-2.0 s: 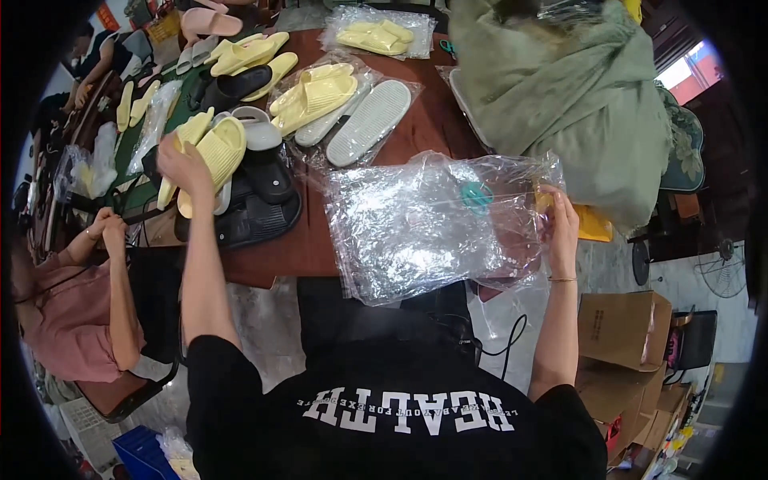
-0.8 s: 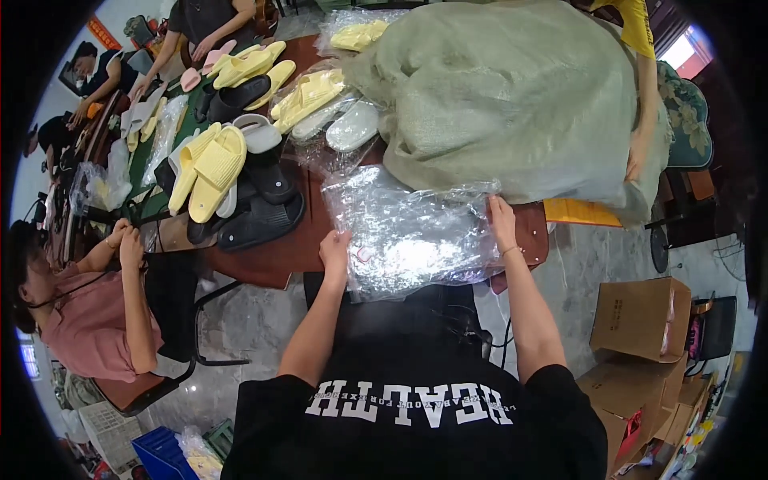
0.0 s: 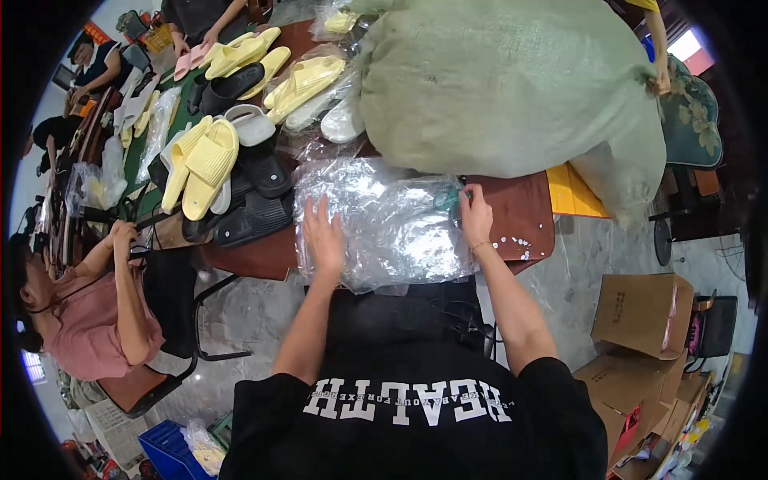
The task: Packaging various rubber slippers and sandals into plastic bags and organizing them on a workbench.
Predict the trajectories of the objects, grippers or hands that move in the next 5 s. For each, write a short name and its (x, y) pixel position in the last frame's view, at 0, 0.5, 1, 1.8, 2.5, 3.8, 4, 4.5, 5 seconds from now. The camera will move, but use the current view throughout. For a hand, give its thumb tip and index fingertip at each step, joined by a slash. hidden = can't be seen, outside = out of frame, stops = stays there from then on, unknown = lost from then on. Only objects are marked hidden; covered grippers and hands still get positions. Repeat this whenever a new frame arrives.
large green woven sack: (510, 90) (510, 90) (510, 90) (516, 65) (507, 35) (568, 53) (568, 53) (599, 83) (577, 77)
bagged yellow slippers: hidden hidden hidden hidden hidden (438, 61) (438, 61) (438, 61) (488, 78)
left hand: (340, 218)/(325, 197) (331, 235)/(321, 208) (328, 241)/(316, 215) (450, 97)/(449, 87) (343, 42)/(343, 37) (329, 55)/(307, 53) (309, 66)/(291, 61) (355, 51)/(342, 39) (467, 69)/(457, 49)
right hand: (461, 192)/(466, 191) (474, 207)/(469, 199) (483, 192)/(486, 178) (534, 120)/(522, 116) (554, 116)/(554, 107) (479, 97)/(482, 89) (478, 80)/(487, 74) (501, 110)/(500, 106) (495, 112)/(495, 112)

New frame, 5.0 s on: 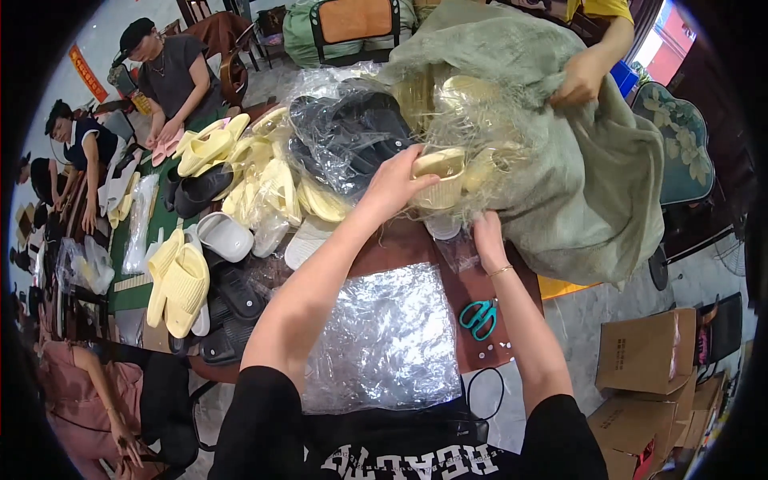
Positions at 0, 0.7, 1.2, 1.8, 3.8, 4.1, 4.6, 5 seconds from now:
clear plastic bag: (379, 338) (379, 338) (379, 338) (379, 338) (379, 338) (379, 338) (359, 345) (348, 356)
large green woven sack: (558, 150) (533, 210) stops
bagged yellow slippers: (458, 175) (297, 99) (321, 123) (266, 147) (237, 195) stops
pair of black slippers: (350, 138) (350, 138) (350, 138) (350, 138) (373, 160) (380, 196) stops
clear plastic bag: (350, 142) (350, 142) (350, 142) (350, 142) (372, 167) (379, 203) stops
left hand: (432, 175)/(420, 147) (251, 133)/(269, 123) (284, 155)/(302, 151) (242, 171)/(263, 172) (365, 368)/(362, 342) (356, 358)/(348, 330) (332, 354)/(319, 332) (361, 324)/(352, 298)
right hand: (469, 211)/(470, 207) (509, 200)/(529, 175) (436, 154)/(424, 138) (627, 266)/(630, 250) (383, 137)/(391, 118) (438, 255)/(448, 255) (437, 246)/(441, 249) (395, 274)/(401, 262)

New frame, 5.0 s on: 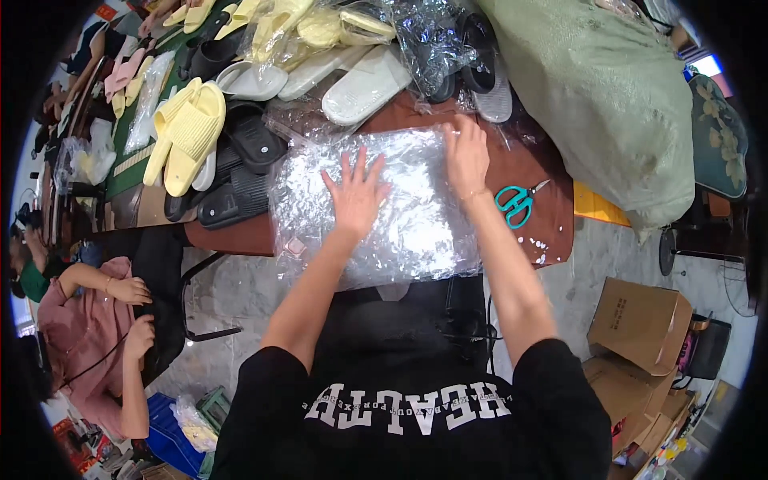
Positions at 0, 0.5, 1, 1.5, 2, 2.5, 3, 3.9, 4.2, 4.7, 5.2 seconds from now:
pair of black slippers: (434, 50) (434, 50) (434, 50) (434, 50) (434, 50) (447, 40) (418, 125) (405, 164) (421, 166) (388, 207) (174, 189)
clear plastic bag: (432, 54) (432, 54) (432, 54) (432, 54) (432, 54) (446, 47) (424, 118) (423, 140) (438, 141) (412, 186) (390, 194)
left hand: (389, 189)/(384, 158) (357, 174)/(348, 146) (352, 194)/(346, 164) (354, 195)/(347, 163) (342, 180)/(340, 164) (351, 196)/(352, 180) (385, 145)/(383, 127) (420, 173)/(414, 154) (445, 179)/(426, 149) (361, 224)/(356, 204) (151, 198)/(145, 181)
right hand: (438, 137)/(445, 128) (422, 185)/(433, 154) (462, 191)/(471, 161) (460, 243)/(463, 213) (478, 135)/(480, 123) (468, 43)/(472, 32) (451, 96)/(475, 63) (469, 104)/(469, 101) (497, 105)/(496, 106) (512, 108)/(506, 116) (515, 166)/(510, 171)

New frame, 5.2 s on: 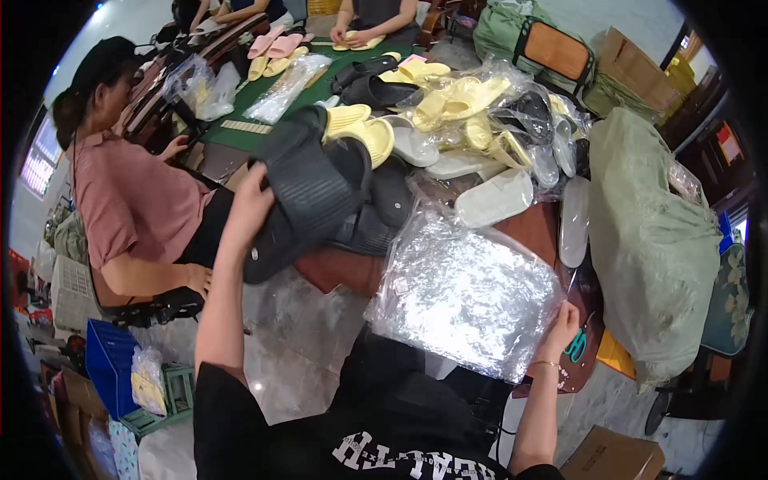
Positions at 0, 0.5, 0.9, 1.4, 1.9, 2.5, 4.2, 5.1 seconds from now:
pair of black slippers: (306, 190) (362, 113) (369, 107) stops
clear plastic bag: (468, 292) (462, 305) (461, 307) (464, 302) (469, 302) (463, 306) stops
left hand: (281, 182)/(282, 163) (352, 100)/(339, 94) (382, 251)/(375, 233) (396, 228)/(394, 216) (452, 296)/(468, 273) (458, 306)/(469, 281) (430, 285)/(435, 259) (444, 222)/(449, 208)
right hand: (567, 303)/(561, 306) (543, 324)/(539, 325) (540, 321)/(535, 320) (548, 319)/(547, 316) (538, 332)/(545, 329) (506, 313)/(524, 294) (490, 333)/(497, 304) (499, 236)/(518, 215)

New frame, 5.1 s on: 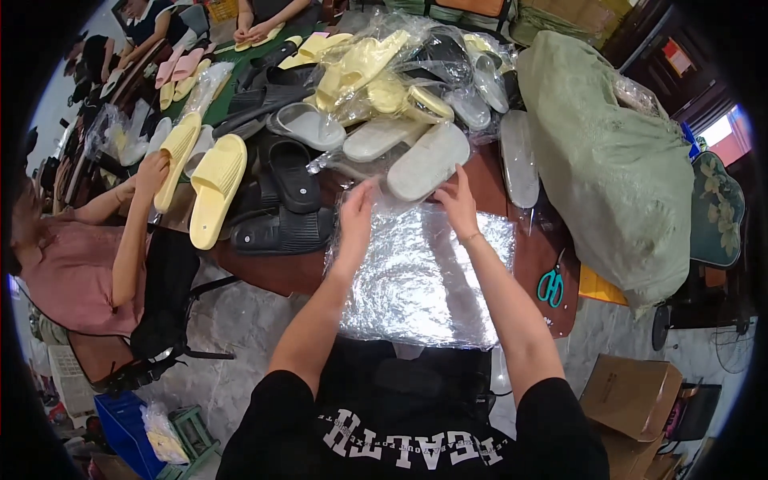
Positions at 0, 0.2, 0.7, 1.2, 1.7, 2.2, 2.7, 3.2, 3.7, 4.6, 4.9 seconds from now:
pair of white slippers: (410, 154) (415, 151) (400, 120) (414, 167) (402, 310) (407, 326) (413, 327) (414, 323) (371, 331) (209, 110) (237, 97)
clear plastic bag: (398, 158) (404, 156) (392, 127) (405, 171) (398, 308) (403, 323) (411, 326) (415, 322) (416, 313) (422, 271) (424, 274)
left hand: (371, 195)/(374, 179) (379, 188)/(391, 160) (383, 106)/(376, 100) (299, 132)/(322, 142) (329, 319)/(343, 306) (343, 345)/(349, 329) (367, 357)/(351, 315) (359, 336)/(355, 315) (311, 332)/(307, 310) (156, 154)/(161, 151) (208, 123)/(212, 123)
right hand: (439, 193)/(456, 166) (442, 189)/(452, 167) (472, 191)/(479, 174) (526, 206)/(517, 194) (496, 319)/(494, 305) (500, 326)/(500, 315) (511, 323)/(509, 310) (513, 319)/(506, 310) (521, 316)/(510, 316) (524, 298)/(512, 294) (521, 303)/(507, 300)

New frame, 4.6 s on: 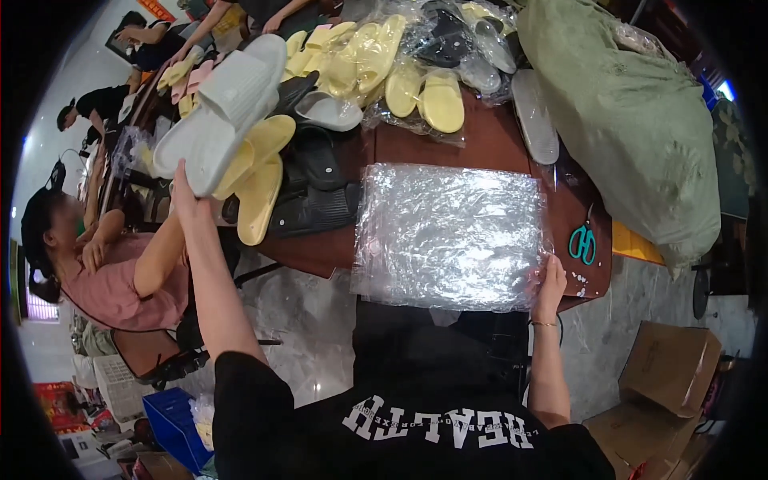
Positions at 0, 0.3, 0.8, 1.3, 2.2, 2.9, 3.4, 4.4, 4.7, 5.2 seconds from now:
pair of white slippers: (226, 114) (252, 98) (277, 89) stops
left hand: (183, 160)/(187, 158) (228, 126)/(233, 125) (333, 208)/(332, 199) (369, 195)/(366, 187) (447, 238)/(448, 205) (435, 237)/(434, 202) (474, 238)/(475, 207) (405, 227)/(403, 199) (397, 222)/(398, 193) (388, 219)/(388, 191)
right hand: (555, 257)/(543, 255) (552, 263)/(538, 260) (540, 251)/(529, 246) (532, 249)/(534, 244) (538, 270)/(542, 267) (497, 240)/(511, 215) (491, 234)/(498, 208) (478, 222)/(489, 202) stops

